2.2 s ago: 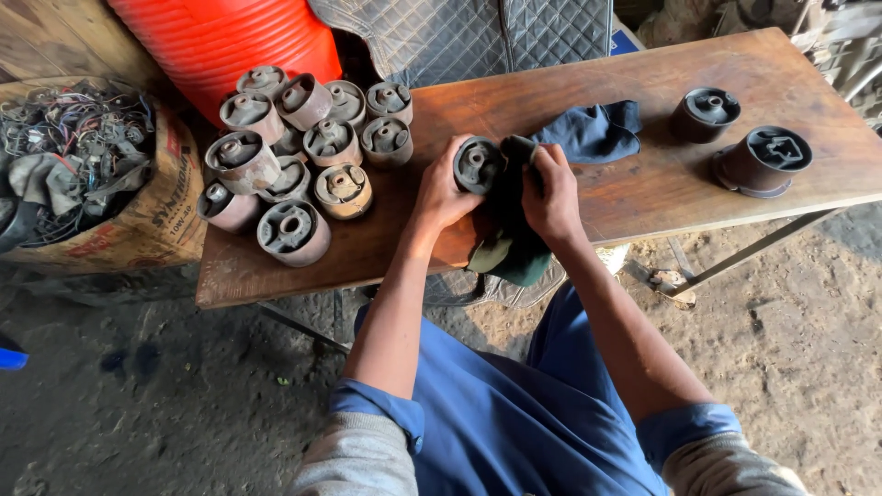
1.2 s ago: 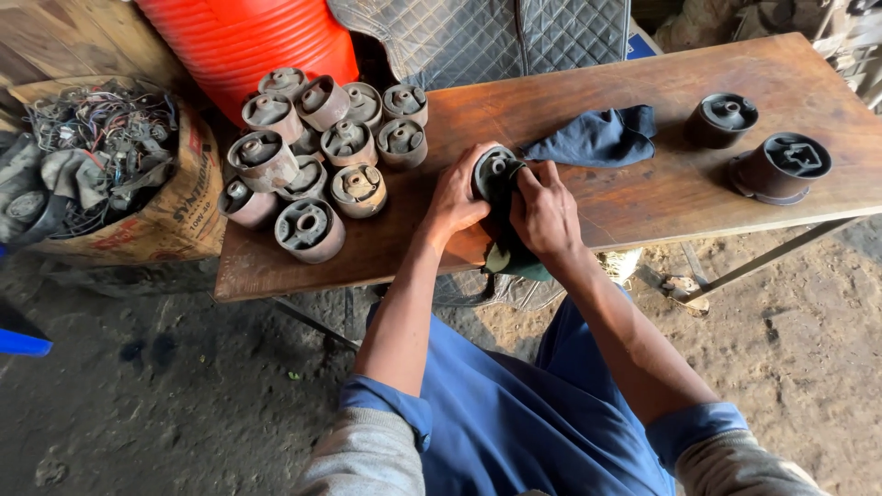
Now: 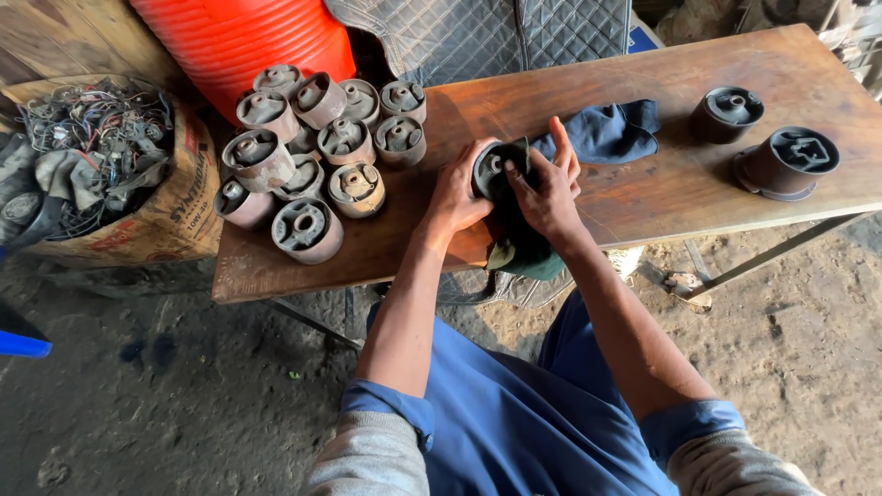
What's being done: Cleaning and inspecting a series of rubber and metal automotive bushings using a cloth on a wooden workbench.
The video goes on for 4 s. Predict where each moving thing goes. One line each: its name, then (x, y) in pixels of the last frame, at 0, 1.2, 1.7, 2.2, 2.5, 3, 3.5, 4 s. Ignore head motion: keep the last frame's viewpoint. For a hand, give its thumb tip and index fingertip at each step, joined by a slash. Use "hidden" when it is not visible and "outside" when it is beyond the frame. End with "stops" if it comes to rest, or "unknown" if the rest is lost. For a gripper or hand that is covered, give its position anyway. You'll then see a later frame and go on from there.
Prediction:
dark green cloth: (521, 234) (539, 222) (529, 228) (529, 233) (532, 228) (540, 219) (532, 230) (530, 233)
right hand: (506, 163)/(512, 165) (545, 131)/(547, 145) (507, 154)/(508, 135) (508, 163)/(513, 149) (503, 167)/(518, 163) (563, 144)/(564, 141) (517, 181)/(499, 155) (516, 172)/(505, 168)

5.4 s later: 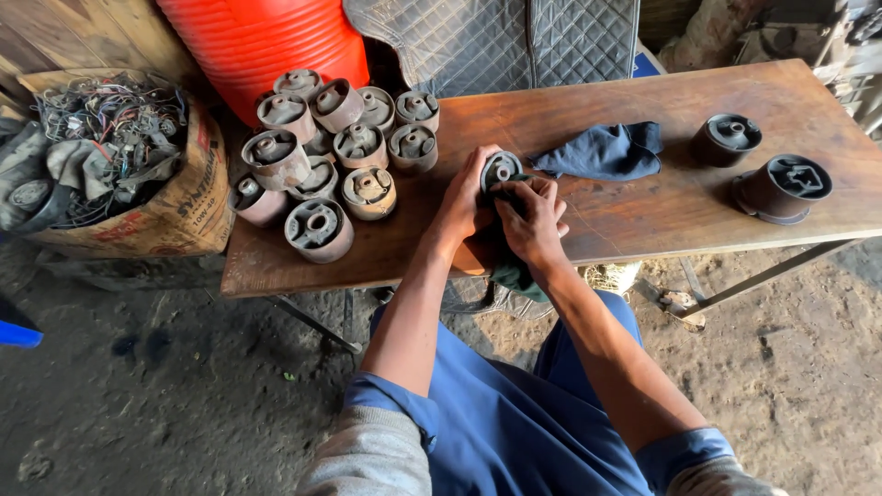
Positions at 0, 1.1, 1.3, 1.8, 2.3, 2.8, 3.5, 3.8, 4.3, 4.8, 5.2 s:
dark green cloth: (513, 259) (509, 260) (510, 264) (509, 235) (508, 240) (499, 242) (507, 241) (501, 241) (485, 248) (496, 250) (513, 245)
left hand: (495, 204)/(502, 150) (493, 205)/(504, 148) (494, 202)/(499, 153) (492, 182)/(502, 148) (472, 181)/(495, 148) (481, 194)/(495, 149) (480, 194)/(491, 155) (476, 192)/(492, 161) (486, 186)/(487, 156) (495, 211)/(487, 154) (499, 195)/(494, 144)
right hand: (500, 200)/(497, 182) (497, 216)/(498, 195) (496, 203)/(495, 185) (513, 163)/(524, 159) (507, 156)/(517, 150) (499, 167)/(507, 153) (498, 162)/(499, 152) (498, 149)/(502, 143) (488, 182)/(483, 163) (497, 200)/(486, 186) (548, 192)/(537, 182)

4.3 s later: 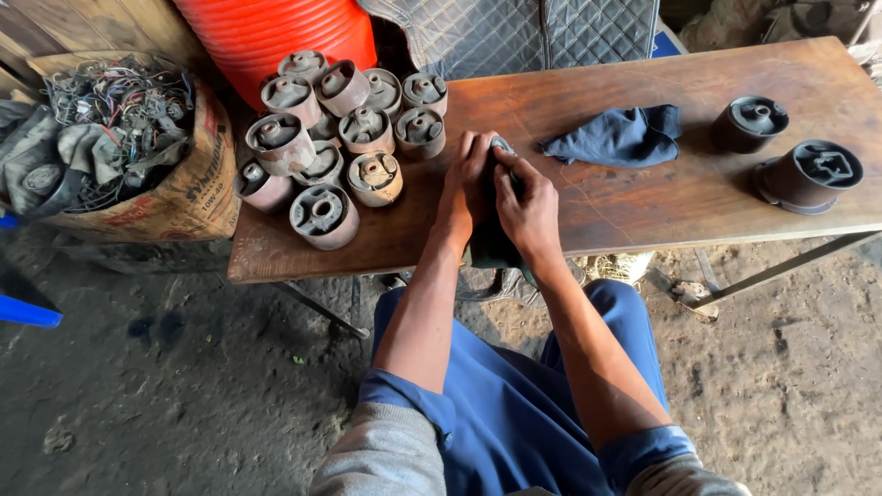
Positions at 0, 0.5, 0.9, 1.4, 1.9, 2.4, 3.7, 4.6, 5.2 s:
dark green cloth: (493, 237) (505, 239) (523, 234) (569, 197) (559, 181) (526, 200) (523, 202) (525, 203) (516, 207)
left hand: (496, 172)/(498, 142) (504, 198)/(498, 139) (509, 182)/(504, 128) (517, 158)/(482, 136) (508, 171)/(473, 119) (503, 187)/(485, 128) (504, 177)/(482, 131) (499, 184)/(488, 134) (494, 180)/(484, 131)
right hand: (498, 169)/(492, 149) (507, 187)/(496, 172) (560, 180)/(549, 168) (609, 138)/(618, 112) (572, 136)/(584, 91) (516, 153)/(519, 146) (512, 182)/(503, 169) (508, 137)/(512, 131) (513, 174)/(518, 170)

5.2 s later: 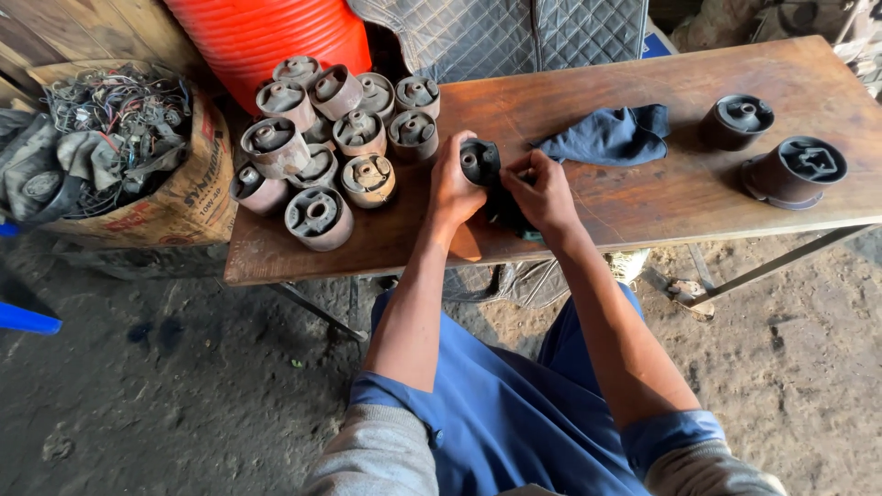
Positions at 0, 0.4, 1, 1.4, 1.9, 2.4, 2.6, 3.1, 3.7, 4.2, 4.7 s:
round metal and rubber bushing: (477, 161) (482, 160) (482, 164) (482, 166) (481, 164) (478, 160) (480, 159) (478, 162) (482, 163) (482, 161) (534, 150)
dark green cloth: (509, 205) (515, 206) (519, 205) (512, 211) (520, 224) (506, 220) (504, 219) (508, 224) (572, 137) (640, 186) (625, 196)
left hand: (487, 179)/(476, 131) (486, 186)/(473, 111) (486, 189)/(482, 112) (486, 188)/(482, 114) (498, 183)/(477, 113) (483, 176)/(485, 114) (482, 180)/(490, 120) (485, 174)/(477, 111) (508, 185)/(474, 116) (512, 187)/(473, 113) (566, 173)/(527, 101)
right hand: (505, 173)/(510, 169) (496, 157)/(501, 143) (497, 142)/(501, 134) (510, 159)/(512, 155) (508, 175)/(511, 164) (492, 147)/(496, 147) (489, 138)/(495, 136) (498, 159)/(503, 156) (625, 93)/(647, 85) (687, 109)/(678, 86) (595, 141)/(592, 122)

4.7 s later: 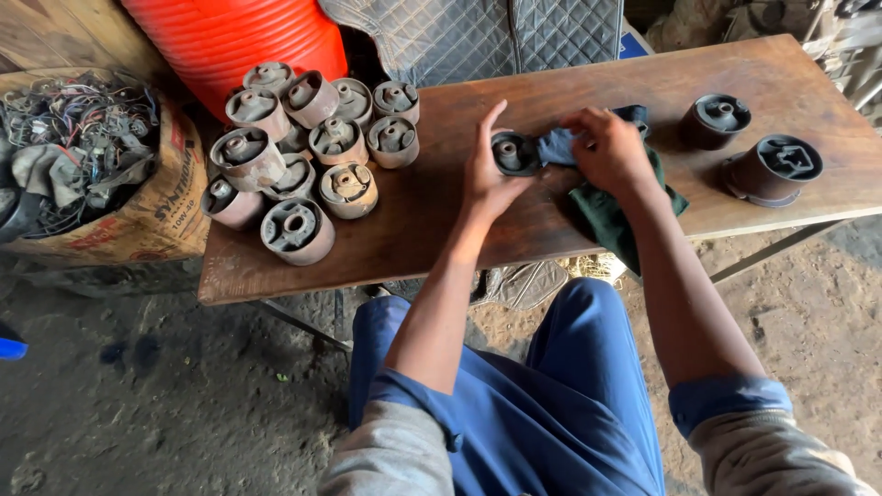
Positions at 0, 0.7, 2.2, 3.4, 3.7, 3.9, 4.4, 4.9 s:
round metal and rubber bushing: (514, 153) (466, 160) (457, 160) stops
blue cloth: (579, 141) (551, 142) (537, 177) (486, 206) (491, 207) (493, 196) (486, 208) (486, 219)
left hand: (546, 176)/(505, 104) (501, 172)/(449, 101) (479, 180)/(436, 109) (477, 182)/(446, 114) (482, 184)/(449, 115) (482, 186)/(455, 113) (476, 182)/(447, 114) (477, 185)/(430, 113)
right hand: (574, 142)/(571, 123) (579, 66)/(579, 70) (584, 166)/(565, 172) (493, 169)/(494, 155) (494, 175)/(494, 164) (490, 158)/(490, 148) (491, 174)/(491, 163) (479, 171)/(481, 168)

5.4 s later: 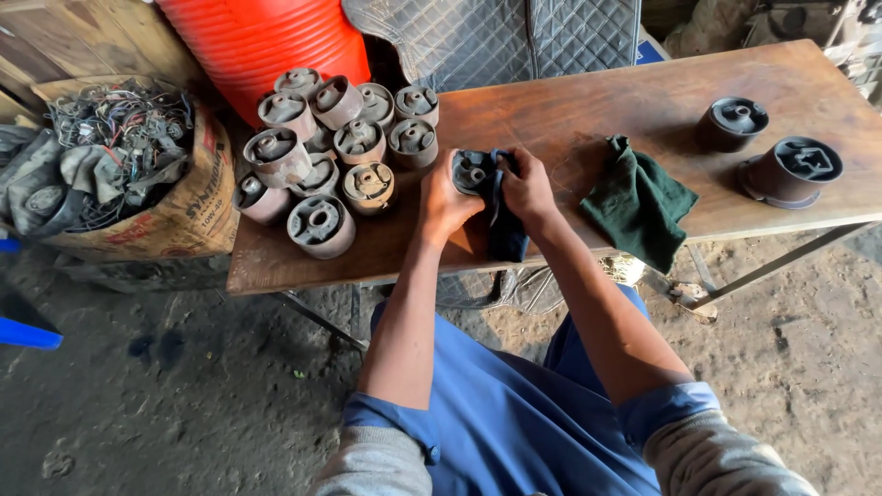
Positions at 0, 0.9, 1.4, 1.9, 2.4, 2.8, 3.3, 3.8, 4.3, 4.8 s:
blue cloth: (504, 211) (496, 219) (495, 217) (494, 210) (495, 214) (495, 224) (488, 230) (483, 213) (484, 217) (485, 223)
right hand: (496, 157)/(495, 159) (495, 168)/(500, 168) (489, 166)/(488, 161) (483, 154)/(483, 154) (485, 161)/(491, 150) (507, 188)/(517, 168) (488, 201)/(472, 158) (486, 206)/(492, 183) (484, 202)/(474, 161) (476, 205)/(477, 183)

